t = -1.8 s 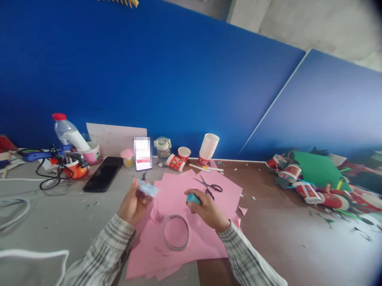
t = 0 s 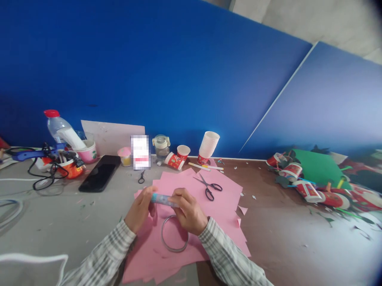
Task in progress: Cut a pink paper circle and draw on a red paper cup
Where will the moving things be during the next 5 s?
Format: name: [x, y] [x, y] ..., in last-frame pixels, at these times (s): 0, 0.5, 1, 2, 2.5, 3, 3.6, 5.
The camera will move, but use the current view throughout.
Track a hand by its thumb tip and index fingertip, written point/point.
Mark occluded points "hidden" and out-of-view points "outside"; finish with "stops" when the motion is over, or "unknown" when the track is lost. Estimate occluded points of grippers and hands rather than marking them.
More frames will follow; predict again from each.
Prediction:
blue glue stick: [162, 199] [155, 191] [158, 195] [173, 176] [165, 170] stops
blue glue stick cap: hidden [176, 200] [178, 196] [185, 182] [175, 172] stops
white marker with green end: [199, 166] [199, 166] [199, 166] [199, 166] [199, 166] [194, 168] [195, 179] [189, 206]
pale yellow marker cap: [192, 164] [192, 164] [192, 164] [192, 164] [192, 164] [189, 168] [190, 182] [171, 211]
left hand: [153, 190]/[159, 196] [144, 187]/[152, 189] [147, 187]/[155, 194] [148, 196]/[153, 186] [169, 210]/[170, 205] [168, 210]/[171, 206] [165, 208]/[170, 204] [172, 216]/[169, 218]
right hand: [175, 205]/[165, 200] [175, 204]/[173, 197] [175, 202]/[171, 192] [181, 183]/[180, 179] [194, 168]/[194, 165] [199, 166]/[198, 163] [201, 180]/[195, 178] [183, 209]/[178, 211]

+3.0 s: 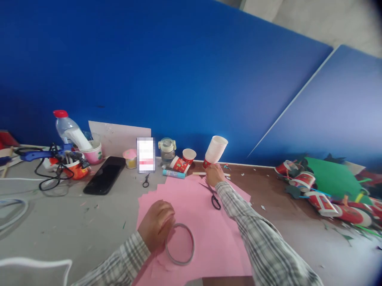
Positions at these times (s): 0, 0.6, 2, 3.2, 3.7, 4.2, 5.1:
white marker with green end: [202, 174] [203, 187] [204, 225] hidden [195, 243] [197, 247] [187, 246]
pale yellow marker cap: [196, 173] [197, 188] [180, 225] [119, 205] hidden hidden hidden
left hand: [173, 219]/[177, 214] [171, 216]/[176, 212] [179, 227]/[176, 228] [145, 209]/[149, 220] [166, 219]/[168, 226] [176, 271]/[183, 217] [164, 251]/[174, 219]
right hand: [205, 171]/[205, 168] [207, 187]/[201, 184] [192, 220]/[185, 222] unknown

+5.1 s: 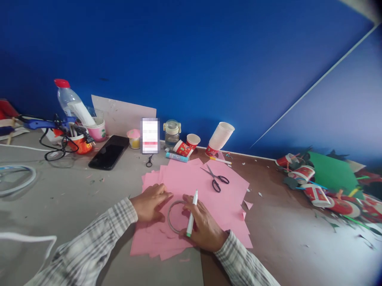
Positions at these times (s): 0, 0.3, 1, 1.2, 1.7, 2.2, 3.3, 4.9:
white marker with green end: [192, 214] [190, 216] [188, 216] [189, 216] [189, 215] [189, 216] [207, 221] [172, 268]
left hand: [166, 222]/[176, 196] [164, 217]/[175, 196] [164, 217]/[174, 196] [165, 217]/[175, 196] [164, 217]/[175, 197] [178, 229]/[187, 200] [178, 233]/[186, 206] unknown
right hand: [181, 233]/[182, 210] [178, 240]/[179, 211] [175, 241]/[177, 210] [176, 240]/[178, 210] [176, 240]/[177, 210] [175, 237]/[179, 213] [196, 230]/[196, 212] [165, 258]/[163, 251]

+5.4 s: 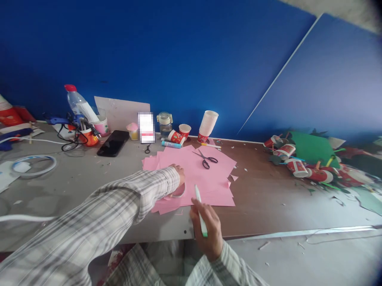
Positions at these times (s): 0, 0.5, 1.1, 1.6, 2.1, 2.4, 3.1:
white marker with green end: [201, 211] [191, 182] [191, 182] [191, 183] [191, 182] [209, 186] [170, 216]
left hand: [167, 198]/[182, 182] [180, 188]/[182, 179] [180, 189]/[182, 180] [180, 188]/[181, 180] [179, 189]/[181, 181] [171, 195]/[179, 182] [167, 196]/[179, 182]
right hand: [194, 213]/[191, 199] [187, 189]/[184, 177] [187, 189]/[184, 178] [187, 189]/[184, 177] [187, 189]/[183, 177] [205, 190]/[201, 178] [164, 212]/[162, 205]

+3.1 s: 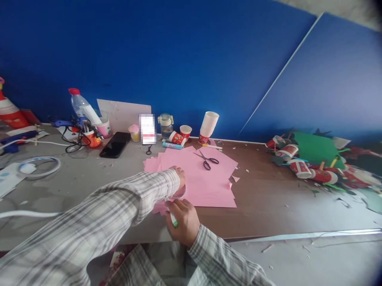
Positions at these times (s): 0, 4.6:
white marker with green end: [172, 217] [188, 161]
right hand: [166, 213]/[164, 206] [184, 162]/[182, 167]

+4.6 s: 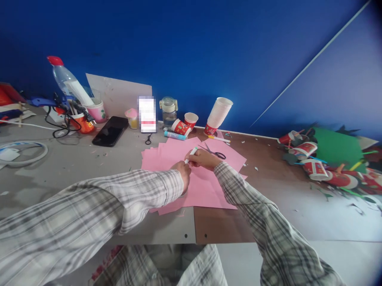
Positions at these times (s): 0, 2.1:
white marker with green end: [191, 155] [185, 175]
right hand: [187, 156]/[184, 162] [174, 192]/[180, 165]

